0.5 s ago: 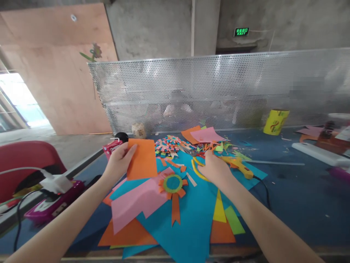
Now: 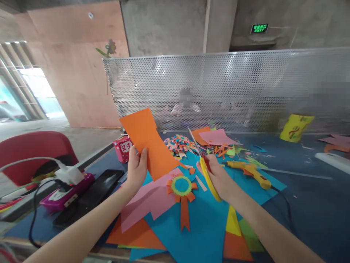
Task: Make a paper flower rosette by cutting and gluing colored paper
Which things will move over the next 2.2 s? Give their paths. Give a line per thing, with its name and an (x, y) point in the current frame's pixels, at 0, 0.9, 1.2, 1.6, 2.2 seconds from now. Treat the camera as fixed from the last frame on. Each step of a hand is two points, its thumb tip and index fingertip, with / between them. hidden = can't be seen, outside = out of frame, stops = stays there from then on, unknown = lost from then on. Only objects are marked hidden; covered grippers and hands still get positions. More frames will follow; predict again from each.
orange paper sheet: (149, 143) (142, 145) (149, 152) stops
yellow-handled scissors: (204, 167) (191, 180) stops
left hand: (147, 147)/(145, 147) (138, 148)/(134, 145) (151, 151)/(137, 142) stops
right hand: (197, 165)/(202, 165) (186, 183)/(192, 187) (187, 182)/(192, 183) (187, 181)/(192, 183) (186, 180)/(195, 184)

